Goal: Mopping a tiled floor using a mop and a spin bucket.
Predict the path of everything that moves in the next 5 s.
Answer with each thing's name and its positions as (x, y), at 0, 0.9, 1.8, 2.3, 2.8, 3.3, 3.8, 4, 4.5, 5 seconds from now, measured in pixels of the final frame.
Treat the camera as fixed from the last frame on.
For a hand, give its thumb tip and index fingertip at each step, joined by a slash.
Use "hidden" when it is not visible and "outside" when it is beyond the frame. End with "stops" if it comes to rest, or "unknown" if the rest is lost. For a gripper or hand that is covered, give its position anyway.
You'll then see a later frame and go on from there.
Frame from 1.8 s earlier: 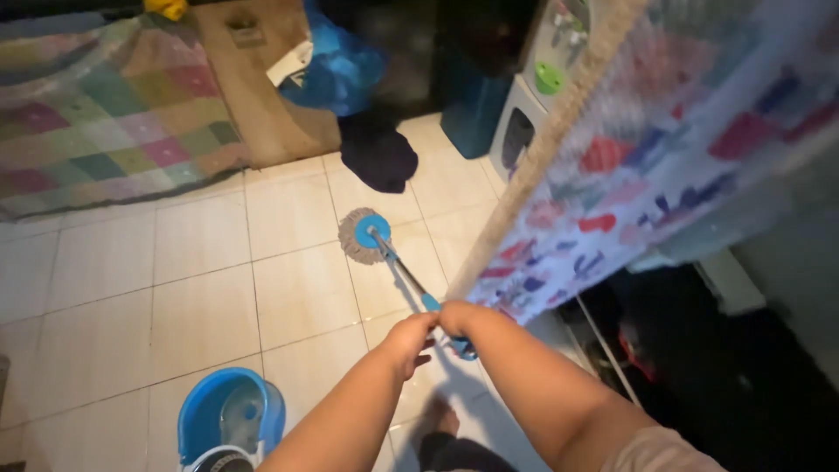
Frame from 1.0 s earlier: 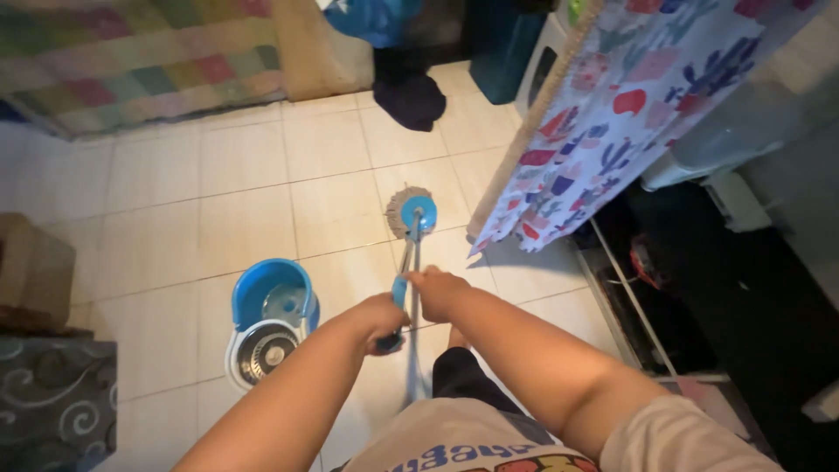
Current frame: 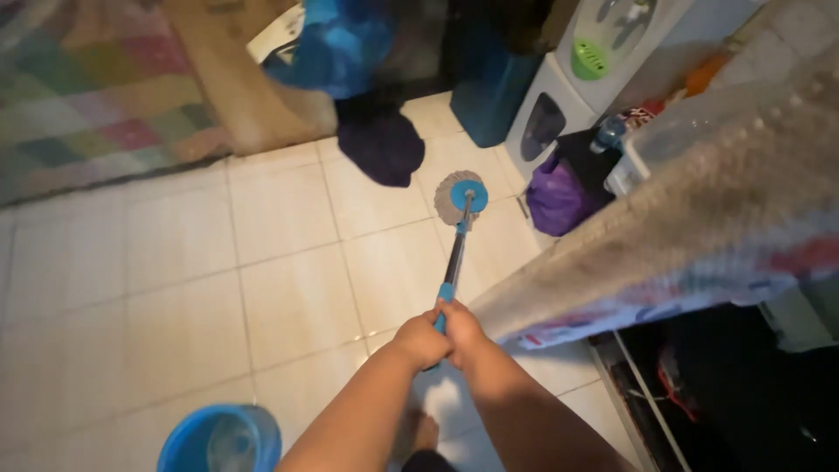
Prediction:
blue-handled spin mop: (456, 249) (489, 217) (460, 306) (481, 211) (484, 187) (489, 188) (481, 307) (456, 329) (474, 266) (486, 174)
left hand: (449, 345)/(437, 309) (358, 374)/(364, 356) (401, 405)/(411, 378) (445, 293)/(452, 270) (467, 285)/(466, 248) (435, 316)/(437, 284) (396, 412)/(407, 380) (408, 427)/(417, 403) (454, 382)/(456, 356) (476, 263)/(483, 247)
right hand: (440, 299)/(433, 302) (472, 293)/(475, 305) (449, 355)/(446, 368) (462, 254)/(459, 258) (474, 233)/(473, 238) (487, 240)/(483, 248) (476, 392)/(475, 386) (449, 401)/(446, 406) (456, 330)/(455, 334) (478, 228)/(473, 235)

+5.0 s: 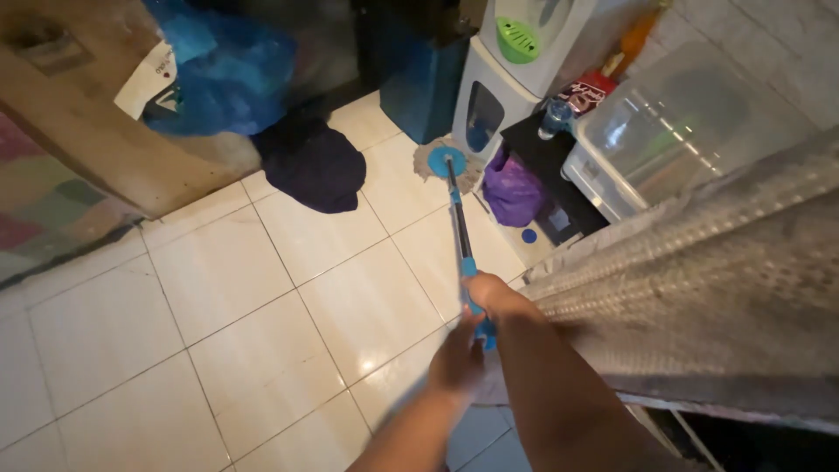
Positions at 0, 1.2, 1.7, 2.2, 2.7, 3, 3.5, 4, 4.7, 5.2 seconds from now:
blue-handled spin mop: (460, 223) (459, 430) (451, 338) (455, 219) (472, 245) (493, 323) (561, 449) outside outside outside
left hand: (479, 342)/(480, 318) outside outside (481, 338)/(483, 319) (509, 404)/(508, 378) outside outside outside outside outside
right hand: (464, 278)/(460, 284) outside (452, 394)/(444, 404) (464, 274)/(465, 268) (485, 312)/(486, 302) (518, 393)/(519, 373) outside outside outside outside

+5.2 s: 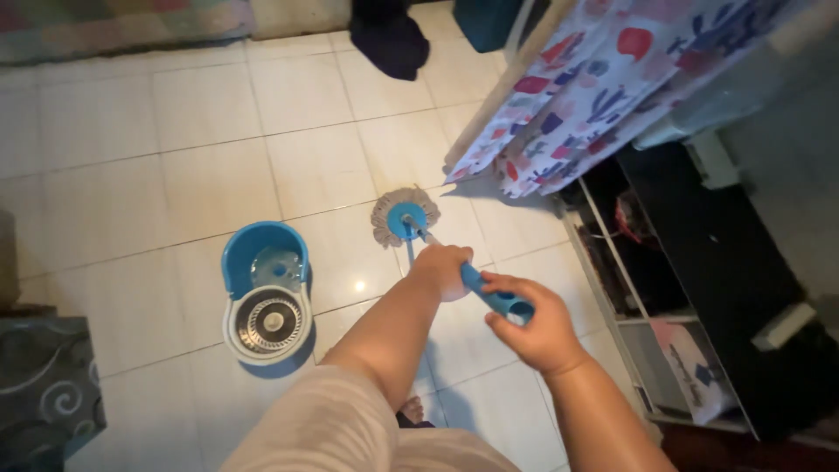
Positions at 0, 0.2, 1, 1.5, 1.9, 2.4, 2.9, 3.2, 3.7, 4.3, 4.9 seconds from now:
blue-handled spin mop: (431, 241) (390, 236) (219, 168) (200, 218) (205, 303) (220, 399) (255, 441) (307, 364) (412, 242) (204, 258) outside
left hand: (465, 280)/(465, 268) (444, 269)/(441, 255) (303, 189)/(298, 185) (278, 217)/(275, 214) (269, 277)/(267, 276) (275, 358)/(267, 355) (297, 374)/(289, 381) (362, 311)/(355, 310) (466, 235)/(458, 231) (285, 238)/(282, 235) (127, 313)/(103, 299)
right hand: (490, 317)/(487, 290) (484, 293)/(472, 268) (289, 156)/(274, 140) (268, 193)/(245, 178) (248, 276)/(223, 267) (250, 357)/(222, 356) (298, 391)/(281, 382) (397, 319)/(395, 310) (490, 241)/(490, 232) (294, 219)/(275, 204) (76, 220)/(64, 211)

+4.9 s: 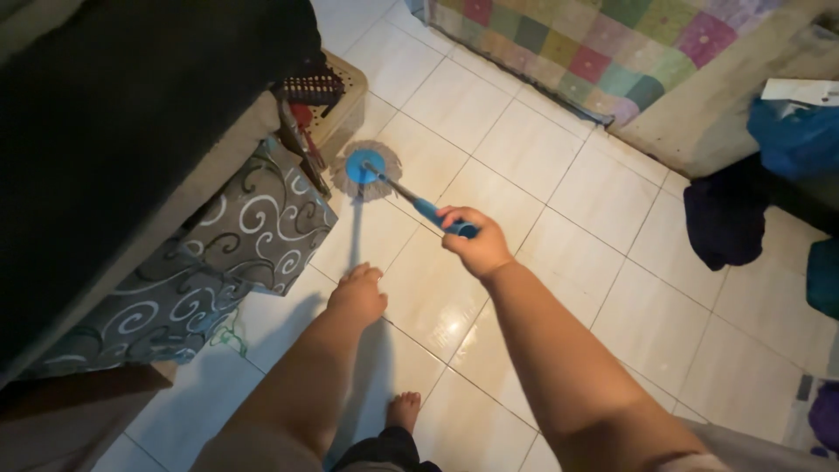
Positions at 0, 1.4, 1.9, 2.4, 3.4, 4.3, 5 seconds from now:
blue-handled spin mop: (400, 190) (582, 418) (366, 282) (340, 347) outside (518, 298) (413, 170)
left hand: (384, 297)/(379, 270) (592, 409)/(594, 404) (408, 299)/(409, 289) (393, 343)/(388, 338) outside (514, 323)/(514, 312) (344, 347)/(341, 331)
right hand: (445, 242)/(446, 231) outside (445, 359)/(436, 344) (458, 392)/(447, 376) outside (609, 386)/(605, 369) (419, 239)/(422, 226)

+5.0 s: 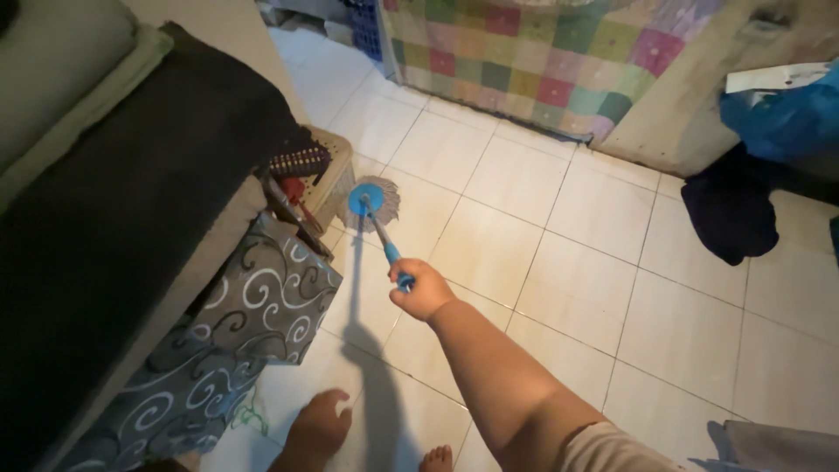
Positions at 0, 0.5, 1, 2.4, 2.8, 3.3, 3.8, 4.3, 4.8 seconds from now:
blue-handled spin mop: (380, 232) (505, 331) outside (411, 220) (407, 283) (508, 372) outside (545, 428) (597, 440)
left hand: (347, 409)/(344, 393) (428, 436)/(426, 421) outside/(654, 471) (362, 458)/(356, 443) (407, 412)/(405, 399) (485, 453)/(484, 440) outside (557, 469)/(553, 417) (601, 459)/(585, 435)
right hand: (395, 294)/(396, 281) (570, 378)/(567, 367) outside (453, 285)/(457, 285) (479, 343)/(480, 329) (623, 456)/(617, 448) outside outside outside

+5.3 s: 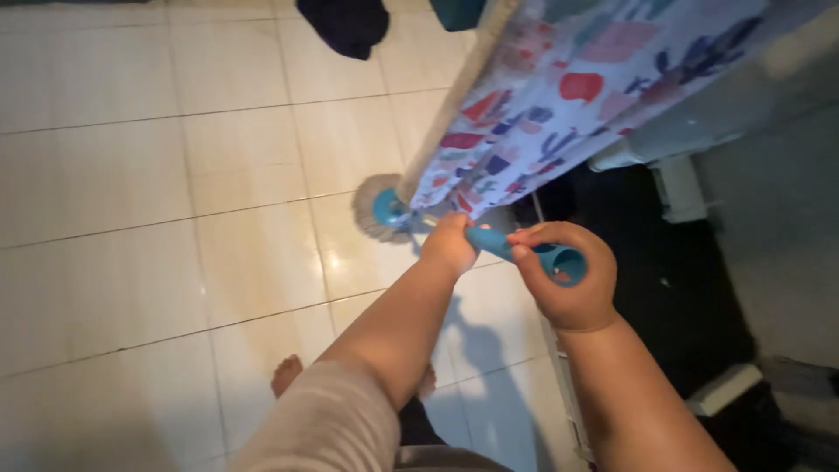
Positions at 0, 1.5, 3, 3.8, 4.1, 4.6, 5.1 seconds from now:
blue-handled spin mop: (433, 224) (76, 342) (476, 378) outside outside (435, 417) (657, 404)
left hand: (484, 227)/(468, 230) (175, 330)/(153, 318) (520, 363)/(515, 356) outside/(90, 461) outside/(162, 462) (484, 365)/(472, 355) (660, 392)/(656, 369)
right hand: (514, 248)/(520, 244) (154, 376)/(129, 358) (619, 431)/(616, 409) outside outside (572, 471)/(569, 456) outside

